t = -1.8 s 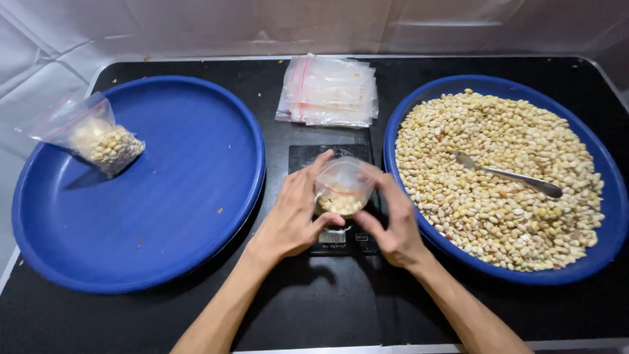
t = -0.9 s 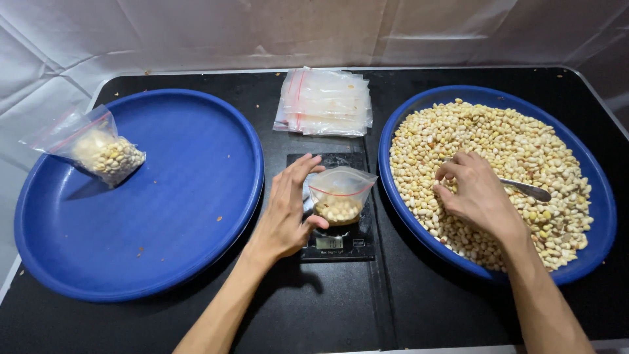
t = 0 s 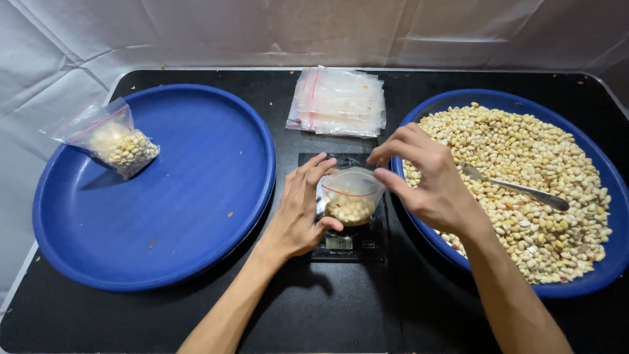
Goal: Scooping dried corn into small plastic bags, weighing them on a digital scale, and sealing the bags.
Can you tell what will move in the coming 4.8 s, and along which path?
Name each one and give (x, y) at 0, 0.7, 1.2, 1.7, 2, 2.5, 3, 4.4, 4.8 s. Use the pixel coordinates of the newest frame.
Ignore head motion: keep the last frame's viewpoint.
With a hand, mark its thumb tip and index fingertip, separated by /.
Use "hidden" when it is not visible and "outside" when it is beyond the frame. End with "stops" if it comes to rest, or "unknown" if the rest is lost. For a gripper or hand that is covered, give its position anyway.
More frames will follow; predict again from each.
left hand: (341, 227)/(332, 164) (339, 201)/(328, 168) (333, 188)/(329, 187) (334, 188)/(330, 190) (334, 189)/(333, 188) (342, 196)/(338, 190) (348, 200)/(344, 193) (339, 192)/(324, 197) (339, 191)/(326, 194)
right hand: (373, 171)/(372, 167) (382, 193)/(383, 177) (380, 186)/(382, 188) (387, 180)/(387, 191) (377, 185)/(376, 189) (376, 191)/(376, 195) (369, 193)/(368, 198) (369, 187)/(381, 192) (369, 188)/(379, 192)

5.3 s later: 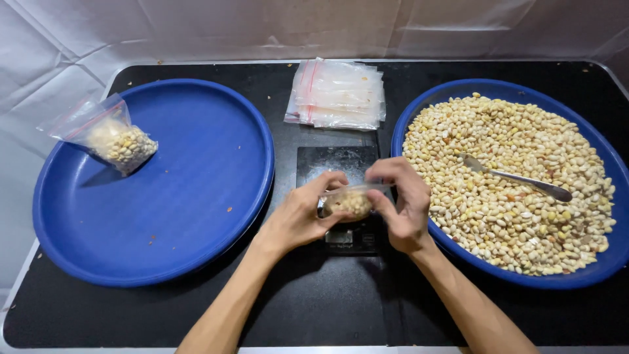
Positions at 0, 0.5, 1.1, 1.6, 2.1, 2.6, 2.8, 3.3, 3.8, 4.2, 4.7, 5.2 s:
clear zip bag of corn: (350, 203) (192, 114) (120, 142) (124, 136) (124, 144) stops
clear zip bag with red seal: hidden hidden hidden hidden (341, 91) (356, 87) (367, 151) (373, 166) (371, 166) (371, 172) (370, 159) (365, 162)
left hand: (346, 216)/(346, 181) (202, 125)/(175, 107) (135, 147)/(81, 135) (144, 123)/(102, 108) (339, 126)/(337, 99) (328, 113)/(350, 92) (336, 161)/(366, 145) (331, 176)/(328, 139) (335, 181)/(329, 139) (337, 185)/(329, 143) (348, 199)/(349, 159) (353, 199)/(351, 192)
right hand: (367, 188)/(366, 181) (355, 190)/(354, 189) (345, 196)/(345, 198) (361, 188)/(360, 188) (367, 186)/(366, 181) (378, 177)/(375, 171) (394, 156)/(426, 124) (411, 151)/(426, 146) (405, 154)/(422, 148) (409, 152)/(420, 149) (348, 193)/(356, 196) (353, 192)/(358, 200)

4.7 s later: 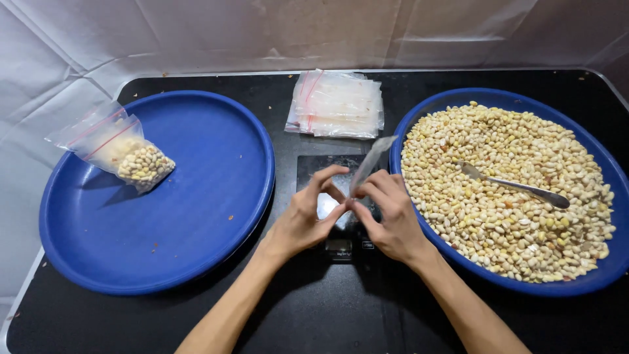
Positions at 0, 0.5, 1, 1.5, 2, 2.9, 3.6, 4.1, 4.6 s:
clear zip bag with red seal: (368, 167) (363, 170) (359, 191) (343, 204) (341, 217) (360, 210) (369, 187) (365, 178) (365, 178)
left hand: (346, 207)/(347, 167) (351, 207)/(349, 200) (336, 196)/(329, 205) (358, 228)/(356, 178) (356, 233)/(347, 194) (335, 209)/(351, 177) (327, 210)/(332, 158) (326, 200)/(314, 143) (325, 198)/(326, 148)
right hand: (346, 201)/(354, 203) (351, 199)/(356, 208) (357, 197)/(363, 206) (354, 209)/(363, 220) (354, 207)/(359, 223) (383, 185)/(378, 199) (406, 164)/(404, 181) (400, 165)/(398, 181) (407, 160)/(402, 176)

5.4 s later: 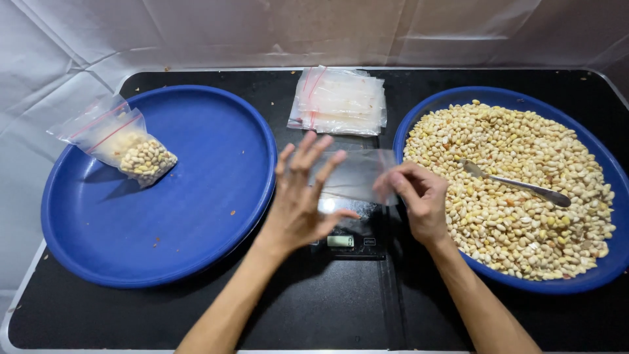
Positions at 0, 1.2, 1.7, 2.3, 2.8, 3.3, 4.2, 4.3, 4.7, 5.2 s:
clear zip bag with red seal: (358, 177) (384, 166) (441, 149) (434, 157) (444, 162) (448, 161) stops
metal spoon: (515, 183) (514, 183) (513, 150) outside (588, 173) (552, 156) (529, 160) (528, 160) (557, 155) (525, 142)
left hand: (365, 213)/(346, 149) (401, 185)/(391, 139) (455, 173)/(451, 130) (444, 183)/(443, 137) (460, 188)/(453, 137) (465, 188)/(455, 140) (464, 172)/(450, 138) stops
right hand: (391, 173)/(385, 185) (548, 205)/(550, 185) (527, 143)/(514, 140) outside outside (604, 143)/(598, 139) (552, 145)/(546, 143) (554, 145)/(548, 142) (608, 147)/(608, 142) (574, 137)/(574, 136)

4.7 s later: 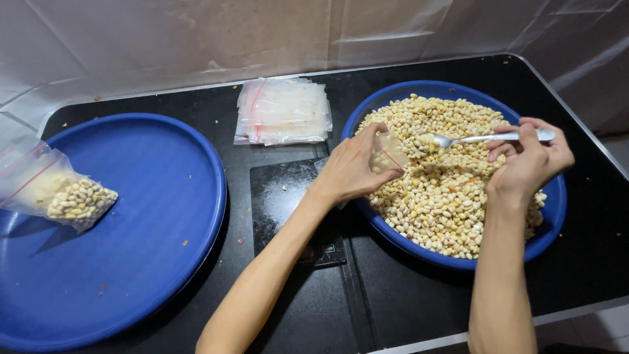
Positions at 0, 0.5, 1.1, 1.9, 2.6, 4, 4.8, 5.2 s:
metal spoon: (482, 139) (445, 134) (453, 145) (476, 139) (490, 130) (439, 135) (462, 144) (471, 145)
right hand: (522, 126)/(521, 121) (485, 123)/(484, 122) (476, 125)/(469, 124) (511, 125)/(511, 125) (541, 123)/(534, 127) (476, 118)/(469, 122) (487, 130)/(480, 127) (502, 135)/(502, 128)

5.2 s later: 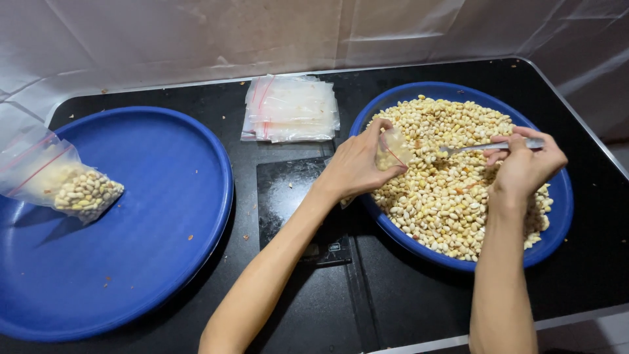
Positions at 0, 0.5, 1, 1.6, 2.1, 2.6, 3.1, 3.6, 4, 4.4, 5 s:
metal spoon: (480, 147) (474, 138) (472, 130) (463, 154) (478, 145) (449, 139) (453, 145) (468, 146) (492, 138) (453, 137) (457, 149)
left hand: (405, 169)/(391, 133) (407, 170)/(391, 136) (404, 164)/(387, 127) (401, 167)/(396, 100) (403, 166)/(392, 137) stops
right hand: (511, 138)/(512, 131) (512, 126)/(515, 119) (524, 128)/(520, 128) (480, 136)/(473, 133) (514, 134)/(511, 129) (485, 122)/(476, 125) (472, 131)/(463, 127) (498, 138)/(495, 132) (532, 132)/(532, 127) (492, 122)/(486, 125) (487, 158)/(486, 150)

